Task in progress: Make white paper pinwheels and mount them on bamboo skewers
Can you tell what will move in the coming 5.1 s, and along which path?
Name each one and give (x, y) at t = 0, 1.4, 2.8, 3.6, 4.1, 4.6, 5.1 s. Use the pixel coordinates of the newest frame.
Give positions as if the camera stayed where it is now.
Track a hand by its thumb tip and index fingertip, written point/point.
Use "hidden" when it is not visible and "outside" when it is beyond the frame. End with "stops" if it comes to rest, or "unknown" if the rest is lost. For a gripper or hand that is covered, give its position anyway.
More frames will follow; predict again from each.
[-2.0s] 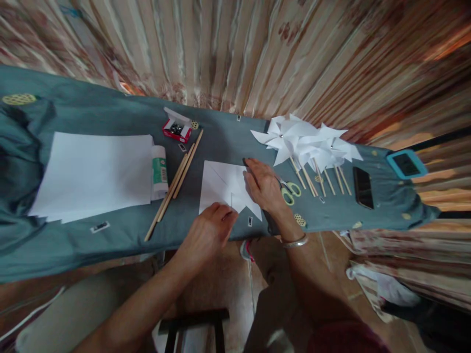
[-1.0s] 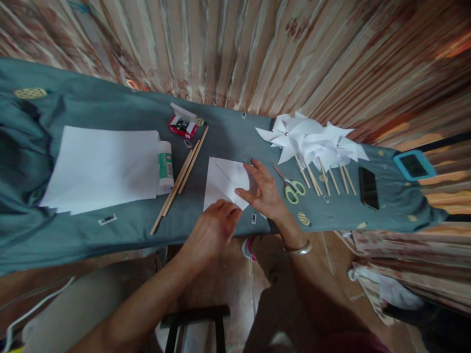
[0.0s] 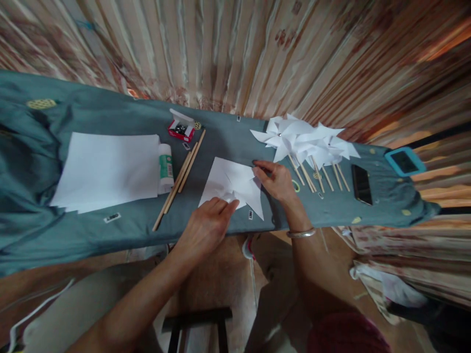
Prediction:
white paper square with diagonal cuts: (232, 187) (242, 192) stops
left hand: (228, 213)/(237, 205) (220, 215)/(229, 210) (232, 188)/(237, 185) (235, 186)/(238, 186) stops
right hand: (255, 169)/(253, 166) (266, 210)/(265, 207) (259, 200)/(246, 186) (256, 201)/(245, 187) (257, 201)/(245, 187) (257, 201)/(244, 187) (256, 203)/(241, 189)

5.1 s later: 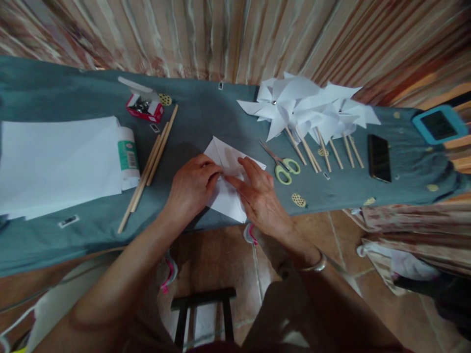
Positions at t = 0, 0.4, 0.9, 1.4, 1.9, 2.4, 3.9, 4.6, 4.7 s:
left hand: (218, 173)/(223, 175) (218, 173)/(223, 175) (216, 174)/(222, 170) (219, 177)/(223, 170) (228, 220)/(230, 210) (227, 210)/(228, 206) (224, 198)/(228, 195) (222, 195)/(227, 191) (221, 195)/(227, 190)
right hand: (243, 193)/(223, 177) (240, 190)/(223, 181) (245, 185)/(226, 170) (251, 217)/(238, 191) (248, 217)/(238, 194) (248, 215)/(240, 193) (233, 188)/(229, 174) (245, 195)/(231, 188) (243, 201)/(228, 189)

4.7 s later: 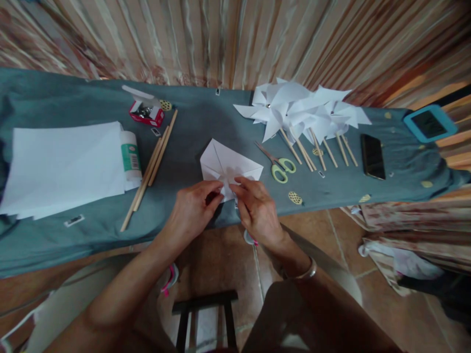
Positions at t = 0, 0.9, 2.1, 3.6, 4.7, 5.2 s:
white paper square with diagonal cuts: (227, 175) (227, 173) (224, 173) (212, 186) (206, 187) (207, 186)
left hand: (220, 194)/(225, 190) (221, 191)/(227, 190) (219, 201)/(223, 195) (214, 218)/(216, 212) (162, 204)/(178, 190) (186, 193)/(196, 186)
right hand: (240, 199)/(226, 188) (238, 197)/(226, 182) (229, 190)/(218, 182) (243, 198)/(227, 190) (233, 206)/(222, 201) (230, 205)/(222, 194)

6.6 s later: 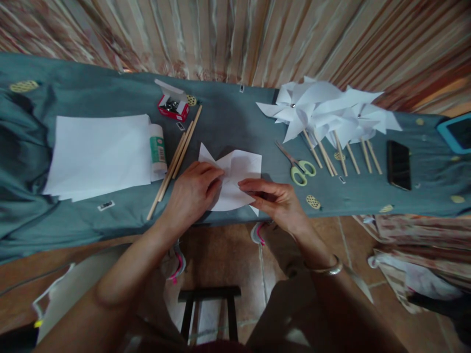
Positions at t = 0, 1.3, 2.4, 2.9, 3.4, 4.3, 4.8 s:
left hand: (219, 180)/(226, 176) (221, 181)/(228, 178) (223, 179)/(228, 177) (226, 178)/(227, 177) (225, 178)/(227, 177) (224, 184)/(228, 187) (222, 189)/(229, 187)
right hand: (245, 200)/(241, 190) (236, 193)/(236, 180) (235, 192)/(230, 187) (235, 193)/(229, 191) (236, 193)/(227, 191) (235, 192)/(228, 191) (268, 180)/(261, 173)

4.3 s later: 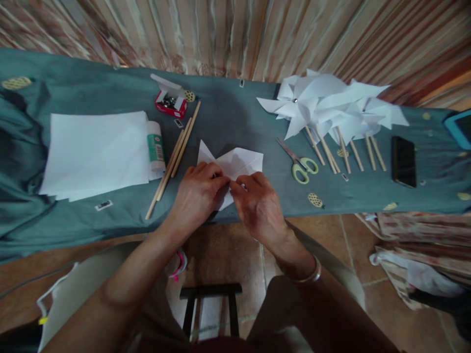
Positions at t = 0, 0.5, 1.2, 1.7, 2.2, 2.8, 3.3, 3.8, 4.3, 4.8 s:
right hand: (235, 190)/(228, 190) (268, 178)/(262, 170) (240, 171)/(235, 168) (231, 167)/(230, 170) (242, 159)/(241, 155) (249, 162)/(248, 157) (230, 172)/(238, 145) (230, 174)/(233, 144) (240, 164)/(244, 143) (257, 164)/(259, 159)

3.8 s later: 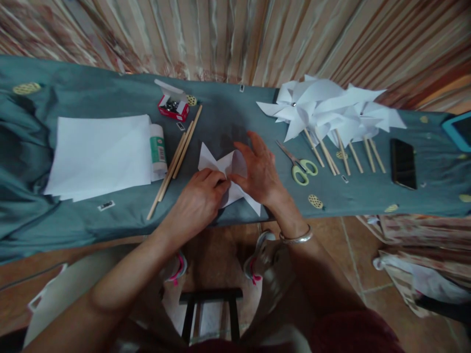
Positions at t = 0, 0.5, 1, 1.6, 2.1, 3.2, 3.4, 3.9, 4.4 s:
right hand: (230, 175)/(233, 146) (241, 166)/(245, 145) (257, 166)/(259, 161) (255, 165)/(260, 157) (259, 166)/(264, 157) (258, 164)/(257, 167) (258, 159)/(259, 167) (258, 172)/(254, 169) (242, 183)/(232, 179)

